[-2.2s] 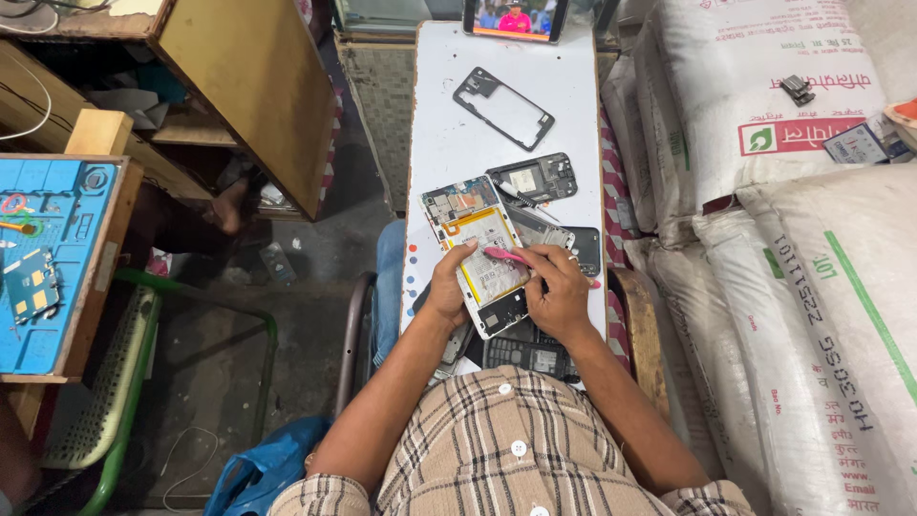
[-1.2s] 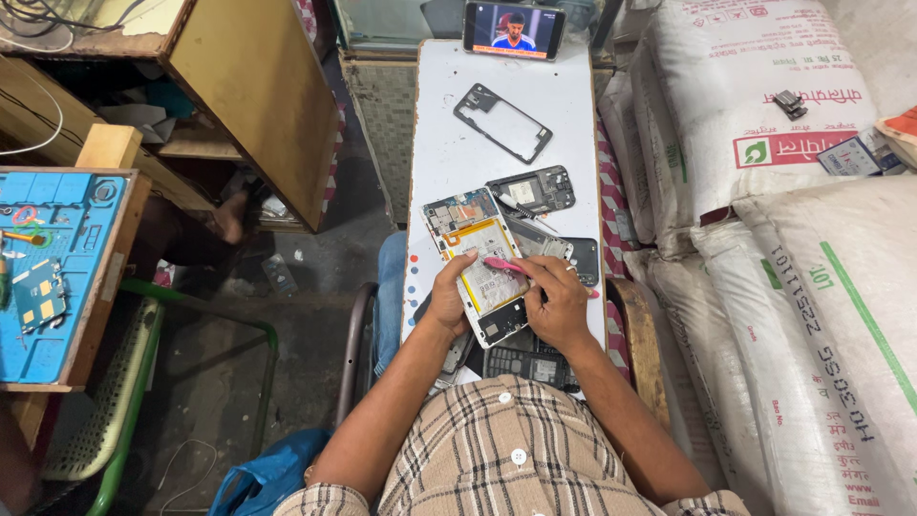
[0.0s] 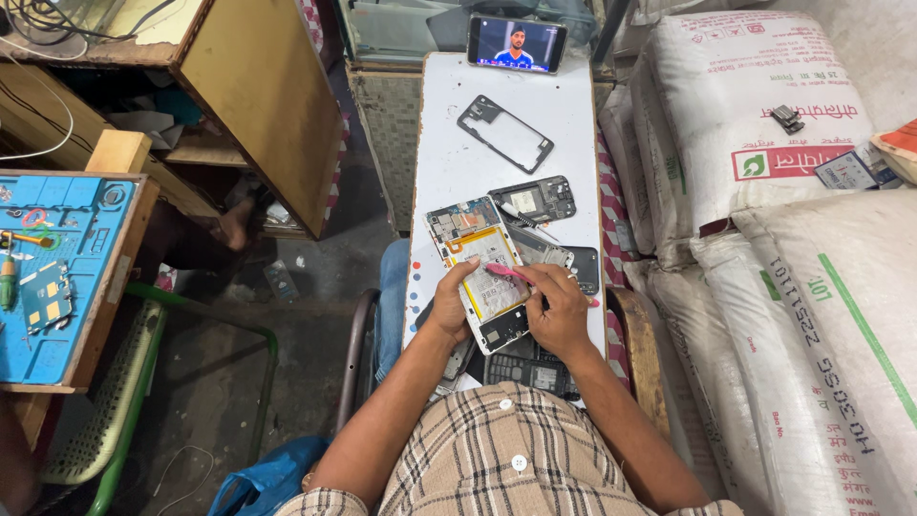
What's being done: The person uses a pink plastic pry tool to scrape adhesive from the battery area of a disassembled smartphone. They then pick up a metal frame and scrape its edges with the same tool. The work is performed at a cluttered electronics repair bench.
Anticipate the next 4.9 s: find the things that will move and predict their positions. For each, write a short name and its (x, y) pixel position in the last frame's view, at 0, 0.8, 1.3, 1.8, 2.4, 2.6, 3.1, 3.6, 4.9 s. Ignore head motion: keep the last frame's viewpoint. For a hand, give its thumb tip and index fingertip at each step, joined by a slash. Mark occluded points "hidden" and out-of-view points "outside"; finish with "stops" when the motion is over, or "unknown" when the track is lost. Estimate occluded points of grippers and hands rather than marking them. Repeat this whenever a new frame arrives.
right hand: (537, 290)/(519, 267) (538, 292)/(518, 266) (539, 293)/(519, 267) (535, 289)/(518, 266) (528, 292)/(515, 269) (526, 292)/(515, 270) (526, 291)/(515, 268) (517, 292)/(515, 269) (519, 292)/(517, 269)

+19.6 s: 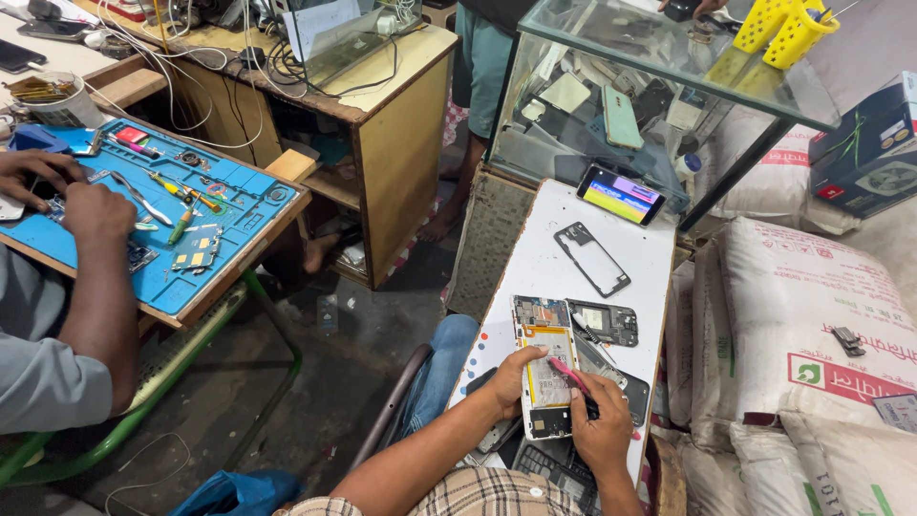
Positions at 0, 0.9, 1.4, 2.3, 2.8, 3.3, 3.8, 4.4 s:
opened white smartphone with exposed battery: (547, 367) (548, 367) (547, 367) (549, 367) (550, 370) (553, 375) (553, 371) (573, 384)
pink plastic pry tool: (572, 377) (574, 378) (574, 377) (575, 378) (592, 367) hidden hidden hidden
left hand: (542, 349)/(568, 354) (543, 350)/(568, 355) (542, 349)/(567, 355) (542, 356)/(566, 358) (540, 363)/(569, 355) (540, 363)/(562, 360) (544, 366)/(569, 358) (564, 375)/(587, 366)
right hand: (576, 394)/(578, 370) (576, 393)/(579, 371) (575, 393)/(578, 371) (577, 393)/(579, 371) (598, 381)/(600, 362) outside outside outside

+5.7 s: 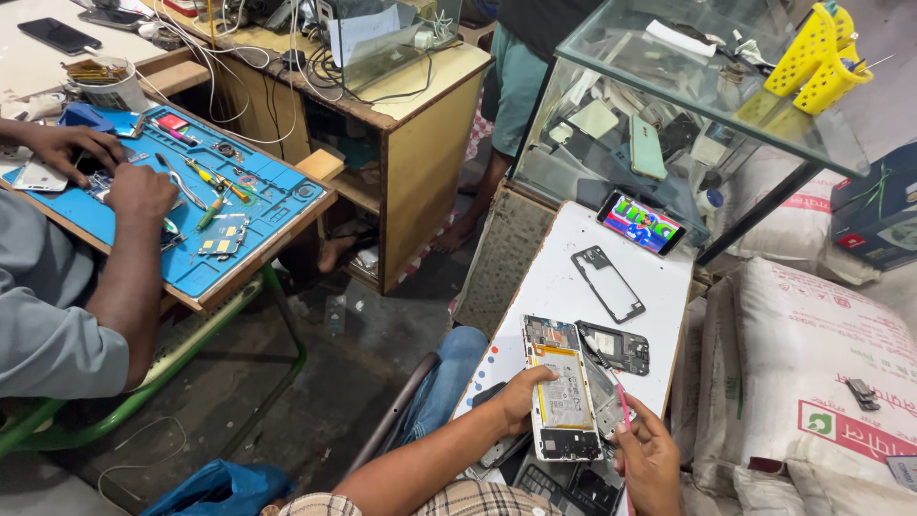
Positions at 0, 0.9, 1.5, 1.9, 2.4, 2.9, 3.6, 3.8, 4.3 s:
pink plastic pry tool: (625, 416) (608, 441) stops
right hand: (618, 427)/(625, 399) (601, 432)/(605, 403) stops

